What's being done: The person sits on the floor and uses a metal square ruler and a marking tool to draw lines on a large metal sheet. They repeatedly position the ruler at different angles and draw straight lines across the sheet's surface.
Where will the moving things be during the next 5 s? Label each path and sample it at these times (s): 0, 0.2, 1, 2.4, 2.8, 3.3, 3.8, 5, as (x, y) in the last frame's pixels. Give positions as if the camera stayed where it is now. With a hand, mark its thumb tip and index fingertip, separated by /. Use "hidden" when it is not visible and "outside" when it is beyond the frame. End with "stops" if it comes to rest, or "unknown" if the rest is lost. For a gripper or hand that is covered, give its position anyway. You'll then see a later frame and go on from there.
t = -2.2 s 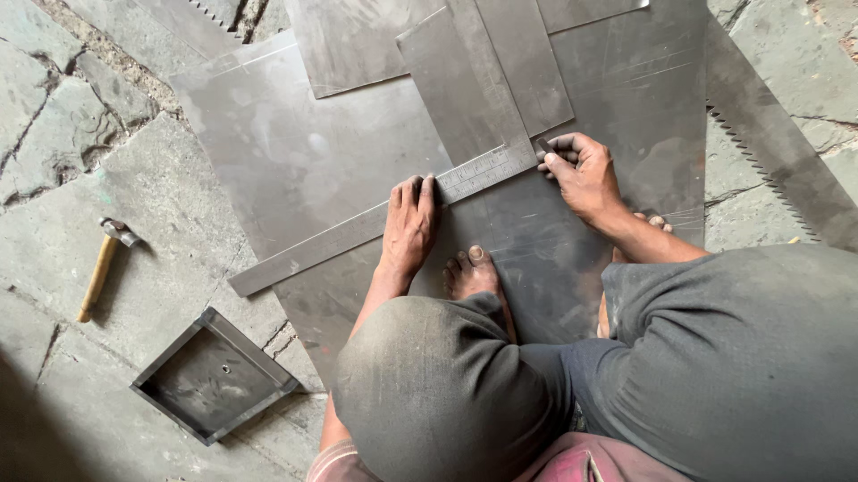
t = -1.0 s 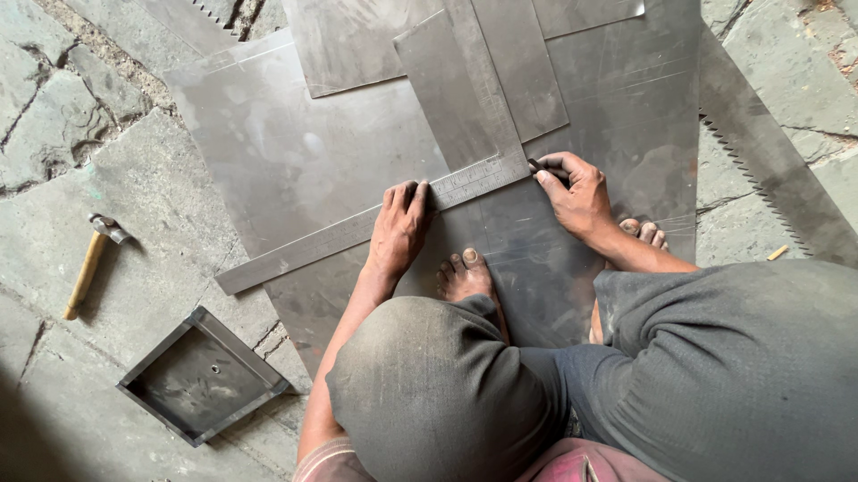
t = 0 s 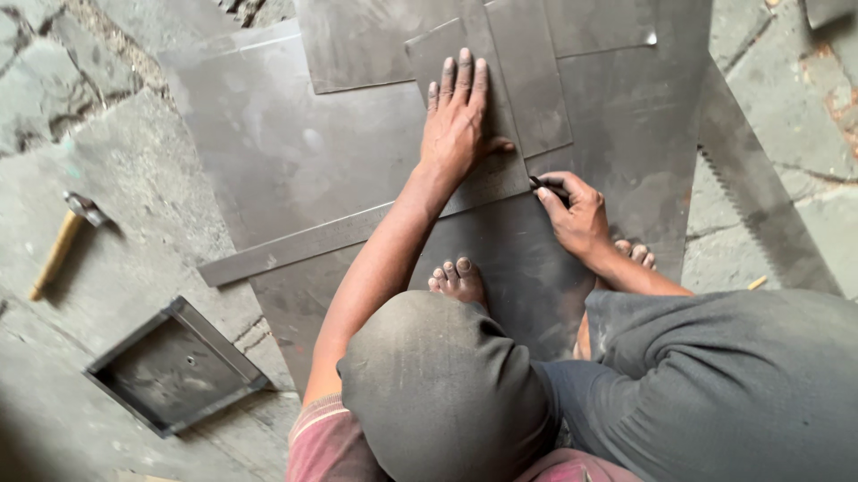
small dark marking tool: (543, 185) (542, 184) (547, 185) (509, 14) outside (530, 62) (537, 164) (681, 15)
small square metal sheet: (489, 91) (489, 91) (489, 91) (489, 91) (489, 91) (489, 91) (489, 91) (579, 9)
left hand: (509, 149)/(478, 59) (509, 152)/(476, 58) (508, 151)/(478, 57) (490, 155)/(464, 51) (477, 117)/(470, 38) (490, 142)/(473, 46) (485, 117)/(477, 43) (416, 230)/(396, 191)
right hand: (542, 190)/(541, 180) (541, 189)/(540, 178) (543, 192)/(539, 180) (508, 21)/(504, 8) (503, 13)/(495, 5) (536, 68)/(528, 61) (546, 170)/(533, 155) (649, 28)/(650, 20)

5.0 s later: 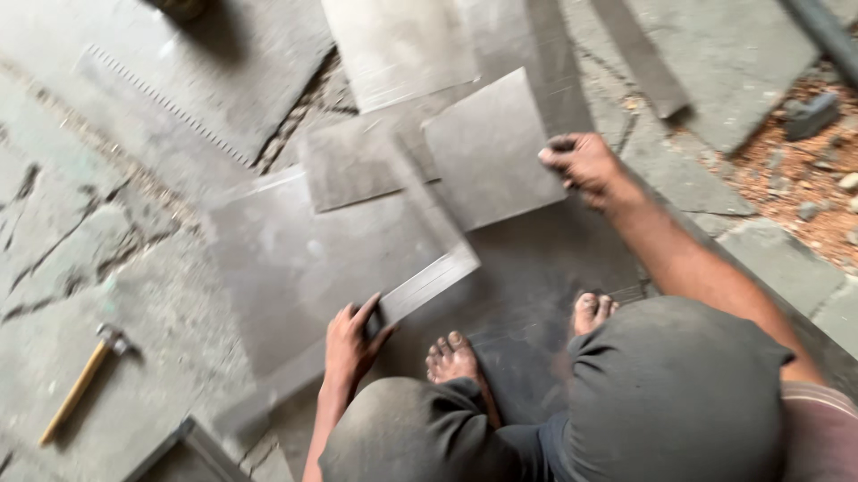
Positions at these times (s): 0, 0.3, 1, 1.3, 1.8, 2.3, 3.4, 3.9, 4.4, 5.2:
steel L-shaped square ruler: (413, 293) (384, 308) (378, 314) (375, 316) (368, 314) (356, 302) (403, 190) (442, 174) (446, 176) (420, 178)
small dark marking tool: (563, 145) (707, 56) (577, 129) (556, 142) (573, 111) (576, 142) (625, 141) hidden hidden (610, 159)
small square metal sheet: (493, 150) (615, 58) (621, 53) stops
L-shaped metal sheet: (409, 145) (409, 145) (472, 127) (463, 128) (474, 112) (475, 124) (540, 170) (543, 175) (549, 173) (521, 185)
left hand: (393, 327)/(374, 295) (376, 342)/(353, 317) (377, 344)/(347, 343) (380, 340)/(348, 342) (378, 339)/(348, 341) (361, 334)/(333, 324) (393, 219)/(382, 186) (405, 199)/(409, 175) (410, 188)/(420, 175) (406, 203)/(395, 174)
right hand: (543, 156)/(545, 150) (680, 62)/(689, 59) (561, 137)/(567, 128) (540, 151)/(555, 135) (554, 119)/(562, 115) (557, 151)/(565, 146) (609, 160)/(614, 149) (606, 168)/(617, 152) (594, 173)/(602, 155) (595, 176)/(600, 171)

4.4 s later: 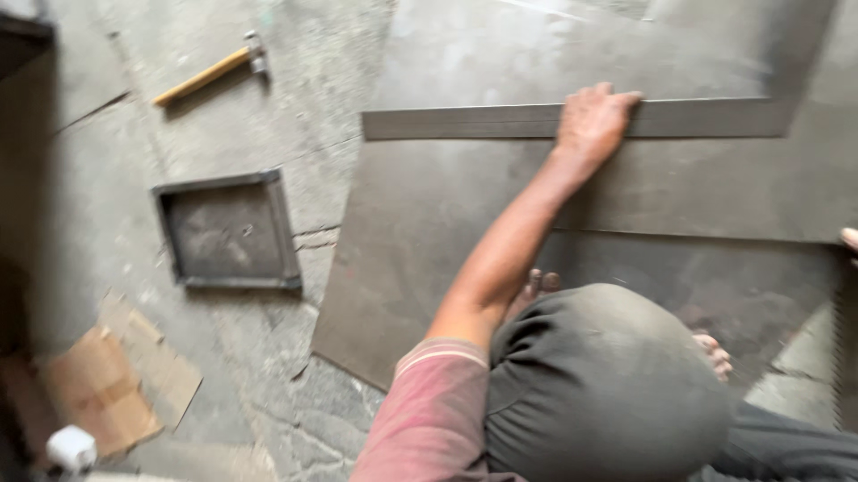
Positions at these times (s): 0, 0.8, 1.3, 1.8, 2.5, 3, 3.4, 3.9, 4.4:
steel L-shaped square ruler: (670, 118) (644, 101) (474, 39) (481, 60) (562, 184) (556, 188) (557, 189) (558, 187) (549, 188)
small dark marking tool: hidden (847, 224) (780, 318) hidden hidden hidden hidden hidden hidden
L-shaped metal sheet: (737, 187) (713, 181) (649, 255) (685, 291) stops
left hand: (619, 104)/(638, 97) (606, 118)/(623, 77) outside (503, 82)/(502, 98) (533, 185)/(519, 161) (517, 189)/(509, 145) stops
right hand: (808, 224)/(826, 211) (814, 229)/(819, 227) (754, 320)/(770, 317) (713, 280)/(761, 215) (759, 327)/(799, 292) (759, 334)/(793, 305) (757, 335)/(790, 307) (764, 331)/(795, 304) (755, 333)/(787, 311)

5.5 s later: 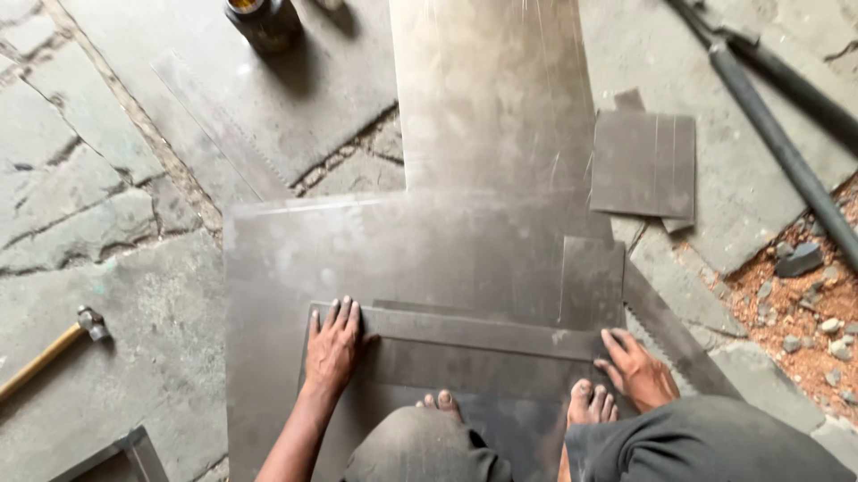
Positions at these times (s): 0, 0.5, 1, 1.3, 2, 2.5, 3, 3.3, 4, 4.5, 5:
steel L-shaped square ruler: (395, 324) (390, 323) (399, 327) (396, 333) (398, 334) (397, 336) (399, 339) (399, 337) (406, 332) (407, 334) (415, 350)
left hand: (376, 333)/(353, 301) (372, 331)/(349, 301) (371, 336)/(358, 304) (376, 345)/(353, 315) (381, 346)/(357, 317) (381, 348)/(357, 319) (382, 349)/(357, 320) (381, 348)/(356, 319) (390, 345)/(367, 316) (396, 347)/(371, 317) (378, 358)/(380, 329)
right hand: (601, 363)/(606, 332) (594, 363)/(600, 333) (609, 366)/(612, 335) (601, 368)/(605, 337) (604, 369)/(609, 337) (604, 371)/(608, 340) (610, 374)/(612, 344) (610, 372)/(617, 346) (620, 370)/(623, 339) (617, 359)/(618, 330) (617, 349)/(611, 316)

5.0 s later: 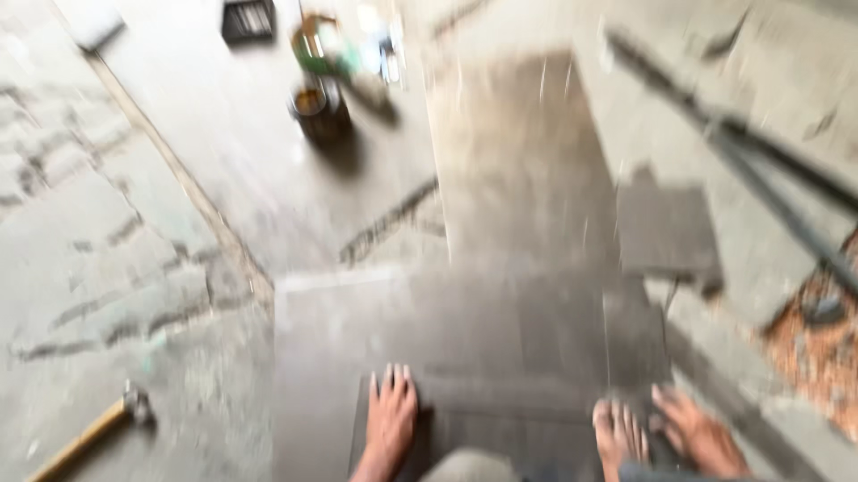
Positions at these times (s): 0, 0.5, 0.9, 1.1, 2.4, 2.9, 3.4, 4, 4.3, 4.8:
steel L-shaped square ruler: (442, 395) (441, 349) (437, 353) (439, 350) (443, 342) (447, 343) (421, 267) (420, 355) stops
small dark marking tool: hidden hidden (588, 323) (512, 324) (496, 330) (537, 318) (442, 228) (423, 332) (435, 329) (457, 325)
left hand: (406, 405)/(406, 375) (414, 343)/(400, 319) (418, 349)/(402, 322) (417, 354)/(408, 324) (424, 356)/(405, 329) (422, 358)/(409, 326) (411, 283)/(391, 249) (413, 363)/(390, 326) (413, 359)/(388, 327) (408, 364)/(383, 332)
right hand: (644, 383)/(634, 349) (649, 371)/(645, 343) (599, 330)/(584, 317) (529, 328)/(512, 321) (510, 328)/(495, 328) (547, 320)/(526, 310) (461, 233)/(441, 228) (434, 335)/(421, 337) (583, 359)/(564, 334) (478, 335)/(453, 325)

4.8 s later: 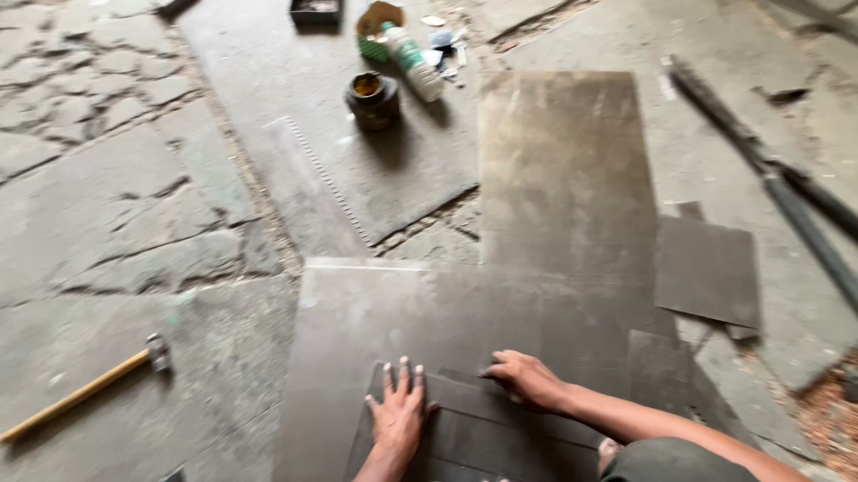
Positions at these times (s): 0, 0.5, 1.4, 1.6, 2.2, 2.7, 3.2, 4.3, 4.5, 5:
steel L-shaped square ruler: (452, 394) (449, 403) (432, 410) (430, 414) (439, 415) (431, 415) (441, 415) (451, 407) (443, 391) (192, 275)
small dark marking tool: (491, 375) (438, 379) (463, 384) (429, 388) (617, 433) (444, 396) (612, 425) (682, 446) (678, 414) hidden
left hand: (436, 405)/(418, 368) (435, 413)/(417, 375) (425, 420)/(407, 384) (422, 422)/(406, 387) (423, 428)/(402, 389) (422, 429)/(404, 393) (427, 427)/(409, 390) (521, 436)/(527, 449) (505, 410)/(506, 404) (371, 327)/(355, 302)
right hand: (510, 390)/(487, 375) (449, 386)/(434, 380) (480, 393)/(458, 380) (449, 399)/(424, 388) (640, 443)/(605, 430) (463, 402)/(439, 395) (637, 433)/(603, 428) (692, 477)/(679, 432) (682, 451)/(667, 402) (643, 370)/(650, 332)

